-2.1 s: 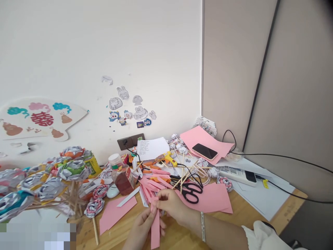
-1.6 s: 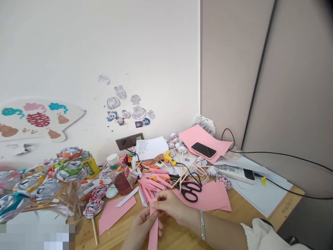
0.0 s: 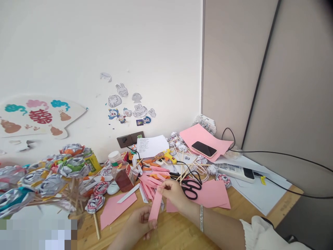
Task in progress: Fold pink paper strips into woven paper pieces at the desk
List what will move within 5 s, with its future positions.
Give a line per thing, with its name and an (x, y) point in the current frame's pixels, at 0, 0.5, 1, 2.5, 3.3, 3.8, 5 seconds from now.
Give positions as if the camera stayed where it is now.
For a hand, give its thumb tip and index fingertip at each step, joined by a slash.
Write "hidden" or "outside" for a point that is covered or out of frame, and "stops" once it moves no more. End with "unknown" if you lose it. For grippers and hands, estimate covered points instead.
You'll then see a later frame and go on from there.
pink paper strip: (156, 205) (156, 203) (156, 202) (156, 204) (154, 204) (155, 221) (153, 216)
left hand: (162, 220)/(156, 222) (159, 211)/(156, 223) (162, 215)/(157, 221) (161, 217)/(156, 224) (149, 207)/(150, 218) (155, 206)/(160, 214) (154, 202)/(156, 207)
right hand: (158, 188)/(161, 192) (155, 192)/(158, 195) (154, 196)/(156, 196) (158, 186)/(159, 199) (160, 184)/(165, 197) (153, 201)/(155, 203) (156, 198)/(152, 200)

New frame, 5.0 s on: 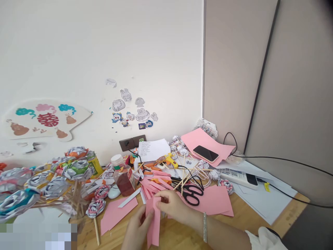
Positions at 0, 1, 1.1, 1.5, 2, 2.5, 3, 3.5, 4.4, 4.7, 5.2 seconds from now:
pink paper strip: (154, 222) (154, 225) (154, 225) (157, 228) (157, 230) (157, 229) (155, 214) (151, 196) stops
left hand: (156, 207)/(158, 212) (152, 205)/(152, 211) (153, 205)/(153, 212) (153, 206)/(155, 207) (152, 206)/(154, 211) (153, 206)/(153, 212) (154, 208)/(152, 219) (151, 203)/(149, 216) (157, 206)/(155, 218) (157, 207)/(155, 220) (154, 207)/(153, 217)
right hand: (157, 203)/(153, 205) (156, 211)/(149, 207) (155, 207)/(151, 207) (155, 207)/(155, 209) (154, 209)/(155, 210) (154, 210)/(156, 213) (156, 207)/(153, 208) (153, 217)/(150, 217) (156, 205)/(155, 202) (156, 204)/(154, 203) (158, 199)/(155, 195)

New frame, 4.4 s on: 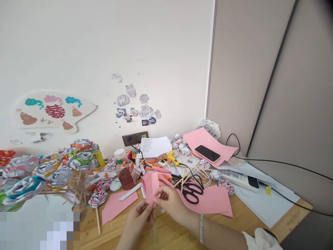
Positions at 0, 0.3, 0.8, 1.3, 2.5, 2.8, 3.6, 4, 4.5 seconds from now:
pink paper strip: (151, 190) (151, 190) (151, 189) (152, 190) (151, 221) (154, 225) (152, 219) stops
right hand: (156, 200)/(155, 197) (156, 199)/(155, 198) (158, 194)/(155, 190) (156, 201)/(155, 186) (154, 199)/(156, 207) (153, 203)/(158, 208) (155, 201)/(159, 207) stops

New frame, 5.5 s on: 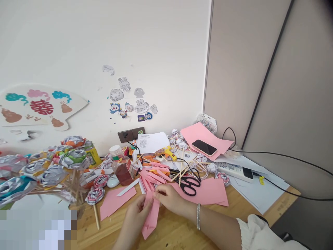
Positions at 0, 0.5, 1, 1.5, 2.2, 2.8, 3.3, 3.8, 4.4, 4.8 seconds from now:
pink paper strip: (151, 215) (151, 216) (148, 215) (149, 219) (146, 185) (148, 186) (147, 187) (145, 190) (147, 188) (147, 187)
left hand: (154, 199)/(150, 209) (154, 198)/(150, 208) (152, 195)/(150, 204) (151, 196)/(151, 196) (148, 194)/(146, 195) (153, 198)/(152, 201) (152, 195)/(151, 201) (151, 203)/(150, 200) (156, 200)/(155, 200) (155, 201)/(154, 201)
right hand: (155, 195)/(160, 200) (155, 194)/(162, 199) (155, 196)/(163, 202) (154, 198)/(157, 204) (152, 203)/(145, 199) (153, 197)/(152, 193) (151, 201)/(151, 201) (153, 201)/(152, 201) (155, 197)/(152, 197) (155, 197)/(152, 197)

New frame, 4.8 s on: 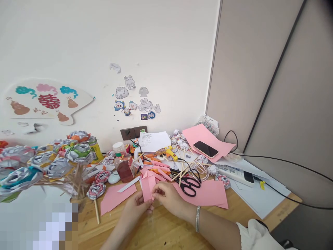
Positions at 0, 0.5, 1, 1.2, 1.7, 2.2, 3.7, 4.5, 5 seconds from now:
pink paper strip: (148, 185) (148, 186) (148, 185) (148, 186) (155, 190) (156, 204) (157, 211) (156, 214) (156, 214)
left hand: (156, 199)/(154, 199) (156, 197)/(154, 199) (156, 197)/(154, 199) (156, 198)/(154, 199) (152, 197)/(149, 204) (150, 193)/(150, 197) (152, 194)/(153, 199) (152, 196)/(154, 202) (152, 196)/(154, 199)
right hand: (155, 195)/(152, 195) (154, 195)/(151, 192) (155, 195)/(151, 191) (155, 194)/(151, 190) (162, 180)/(160, 174) (155, 188)/(156, 199) (153, 196)/(153, 199) (153, 200)/(155, 203) (153, 198)/(157, 204)

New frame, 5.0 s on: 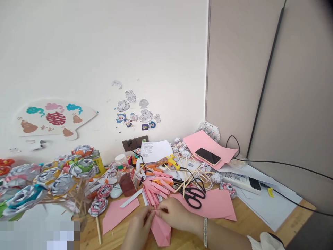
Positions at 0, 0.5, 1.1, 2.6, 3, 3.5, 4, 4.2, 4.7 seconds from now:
pink paper strip: (161, 230) (152, 201) (154, 203) (155, 207) (155, 208) (156, 212) (157, 215) (158, 216) (157, 212)
left hand: (156, 210)/(158, 213) (146, 200)/(144, 202) (147, 201)/(146, 198) (150, 203)/(149, 205) (151, 205)/(151, 206) (154, 206)/(154, 209) (156, 209)/(157, 211) (157, 209)/(157, 214) (155, 207)/(152, 215)
right hand: (157, 212)/(161, 219) (160, 194)/(159, 198) (160, 197)/(157, 194) (161, 196)/(158, 199) (160, 200)/(159, 203) (158, 207)/(157, 207) (156, 210)/(157, 212) (157, 210)/(157, 213) (159, 205)/(157, 206)

